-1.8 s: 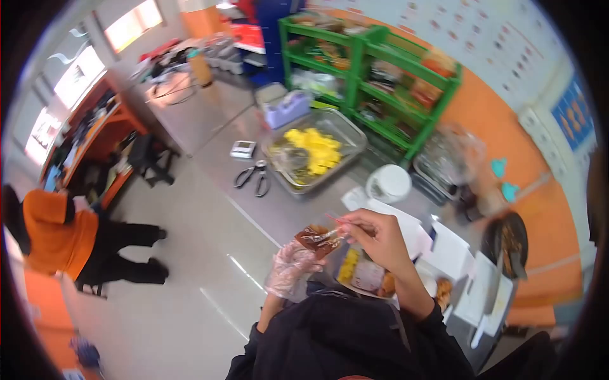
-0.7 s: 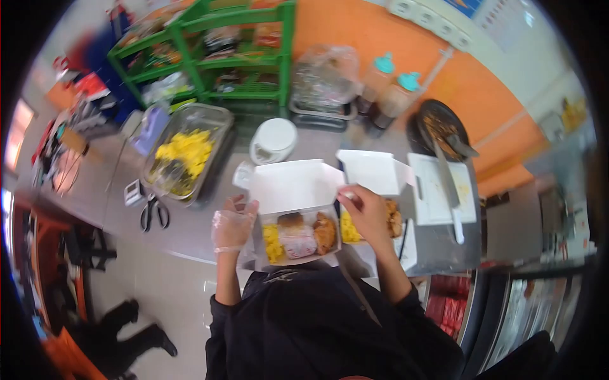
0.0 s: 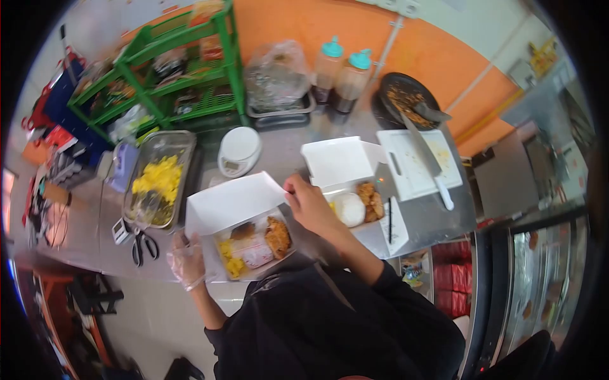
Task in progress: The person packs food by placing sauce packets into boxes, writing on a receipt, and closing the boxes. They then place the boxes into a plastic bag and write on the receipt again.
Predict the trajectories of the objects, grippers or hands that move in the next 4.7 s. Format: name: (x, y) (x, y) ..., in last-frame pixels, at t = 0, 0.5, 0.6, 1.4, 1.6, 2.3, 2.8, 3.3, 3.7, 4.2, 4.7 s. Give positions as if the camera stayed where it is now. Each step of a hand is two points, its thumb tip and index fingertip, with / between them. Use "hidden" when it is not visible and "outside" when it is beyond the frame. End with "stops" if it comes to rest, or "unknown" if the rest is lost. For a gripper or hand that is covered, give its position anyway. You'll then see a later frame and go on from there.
orange Mang Katsu food box: (245, 228) (255, 242) (253, 242) (258, 243) (259, 241) (262, 239) (265, 233) (246, 231) (207, 238) stops
left hand: (193, 233)/(187, 236) (221, 265)/(216, 256) (224, 266)/(217, 253) (224, 269)/(213, 242) (227, 273)/(212, 247) (236, 279)/(215, 257) (246, 285)/(237, 273) (222, 276)/(215, 267) (199, 277)/(186, 272) (289, 236)/(285, 229) (389, 257)/(384, 227)
right hand: (288, 195)/(288, 185) (292, 240)/(282, 217) (290, 241)/(282, 212) (282, 251)/(274, 223) (288, 248)/(275, 217) (290, 250)/(280, 224) (298, 244)/(289, 234) (279, 249)/(273, 248) (285, 244)/(271, 233) (399, 243)/(402, 238) (390, 235)/(394, 242)

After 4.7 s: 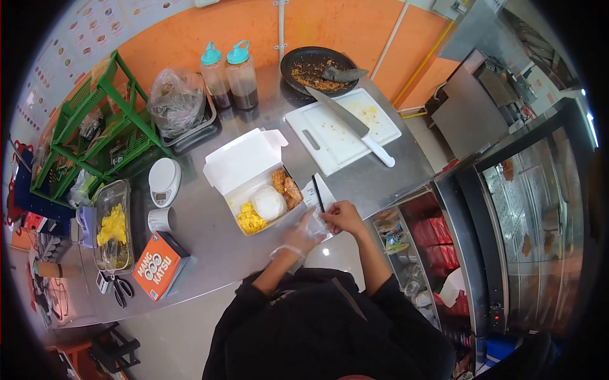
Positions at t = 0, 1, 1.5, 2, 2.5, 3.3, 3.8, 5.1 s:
black pen: (319, 197) (351, 210) (348, 210) (349, 211) (349, 211) (351, 206) (320, 202) (320, 202)
left hand: (325, 238)/(312, 209) (322, 232)/(310, 205) (323, 234)/(311, 207) (323, 233)/(312, 206) (323, 234)/(312, 207) (324, 234)/(313, 206) (313, 242)/(301, 217) (93, 257)/(90, 252)
right hand: (320, 215)/(328, 220) (332, 215)/(332, 213) (329, 217)/(329, 216) (331, 217)/(332, 216) (331, 218)/(332, 217) (332, 210)/(333, 210) (335, 190)/(340, 194) (182, 93)/(182, 84)

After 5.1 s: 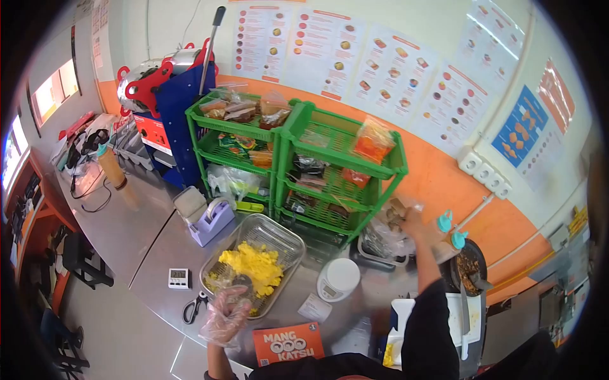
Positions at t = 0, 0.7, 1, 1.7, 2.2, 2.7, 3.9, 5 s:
clear packet of brown sauce: hidden hidden (216, 105) (197, 115) (233, 242) (255, 240) (434, 354) (419, 348)
left hand: (250, 306)/(241, 290) (200, 314)/(194, 306) (190, 322)/(186, 315) (182, 319)/(168, 303) (217, 260)/(222, 246) (232, 255)/(236, 241) (430, 349)/(423, 345) (409, 357)/(413, 346)
right hand: (400, 222)/(405, 214) (224, 108)/(225, 104) (227, 100)/(229, 90) (207, 108)/(209, 106) (249, 216)/(254, 213) (258, 214)/(266, 209) (447, 346)/(448, 344) (430, 352)/(430, 345)

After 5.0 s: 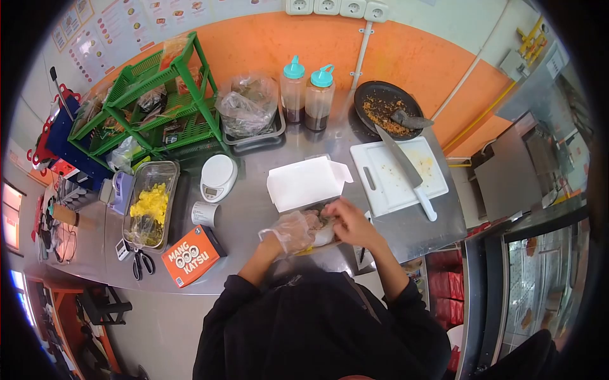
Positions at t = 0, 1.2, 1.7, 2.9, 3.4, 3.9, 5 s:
orange Mang Katsu food box: (306, 204) (314, 227) (318, 222) (318, 224) (319, 226) stops
left hand: (314, 234)/(316, 217) (282, 234)/(274, 232) (279, 232)/(272, 231) (287, 244)/(283, 236) (292, 243)/(284, 220) (290, 243)/(285, 224) (295, 253)/(287, 253)
right hand: (340, 220)/(332, 211) (328, 234)/(327, 226) (326, 209)/(328, 207) (357, 226)/(355, 212) (356, 224)/(351, 208) (354, 227)/(351, 209) (345, 246)/(348, 236)

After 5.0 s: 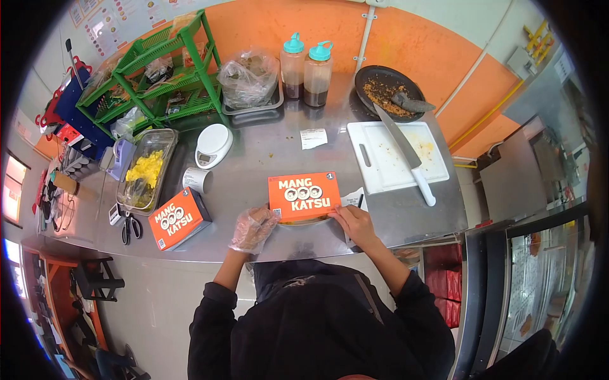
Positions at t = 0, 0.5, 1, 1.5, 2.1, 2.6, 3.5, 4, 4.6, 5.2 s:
orange Mang Katsu food box: (179, 219) (179, 219) (179, 219) (179, 219) (179, 219) (179, 219) (179, 219) (178, 238) (179, 268) (165, 283)
orange Mang Katsu food box: (304, 198) (302, 195) (301, 194) (301, 194) (301, 194) (301, 194) (256, 194) (156, 220) (170, 238) (159, 252)
long white paper receipt: (353, 201) (353, 201) (353, 201) (363, 214) (332, 200) (292, 196) (216, 192) (124, 211) (127, 217) (126, 235)
left hand: (278, 219)/(270, 219) (277, 219)/(270, 217) (318, 244)/(306, 244) (298, 233)/(289, 236) (270, 235)/(265, 238) (278, 209)/(268, 197) (178, 254)/(164, 252) (143, 241)/(146, 242) (156, 249)/(157, 243) (146, 272)/(154, 262)
right hand: (332, 217)/(336, 206) (338, 215)/(339, 208) (362, 223)/(370, 222) (360, 214)/(374, 212) (356, 207)/(358, 201) (310, 195)/(315, 182) (284, 213)/(262, 185) (176, 234)/(157, 211) (166, 222)/(177, 208) (152, 236)/(165, 218)

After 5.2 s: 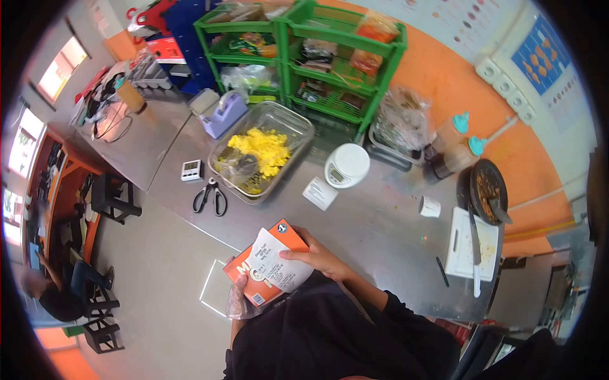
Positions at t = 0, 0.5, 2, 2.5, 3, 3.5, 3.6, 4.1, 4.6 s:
orange Mang Katsu food box: (268, 300) hidden (117, 124) (117, 124) (117, 124) (117, 124) (117, 124) hidden hidden
orange Mang Katsu food box: (269, 263) (156, 248) (125, 114) (127, 115) stops
long white paper receipt: (276, 261) (159, 244) (147, 124) (154, 135) stops
strip of clear tape: hidden hidden hidden hidden hidden (216, 129) (224, 133) (125, 124) hidden
left hand: (240, 277)/(242, 260) (138, 262)/(149, 252) (116, 128)/(122, 114) (120, 126)/(122, 116) (120, 125)/(120, 117) (120, 126)/(122, 116) (120, 126)/(122, 115) (123, 128)/(124, 117) (118, 125)/(123, 116)
right hand: (282, 254)/(287, 228) (151, 235)/(164, 218) (145, 121)/(151, 125) (197, 117)/(201, 119) (219, 119)/(220, 121) (213, 130)/(214, 131) (222, 134)/(224, 138) (125, 122)/(125, 126) (131, 126)/(131, 130)

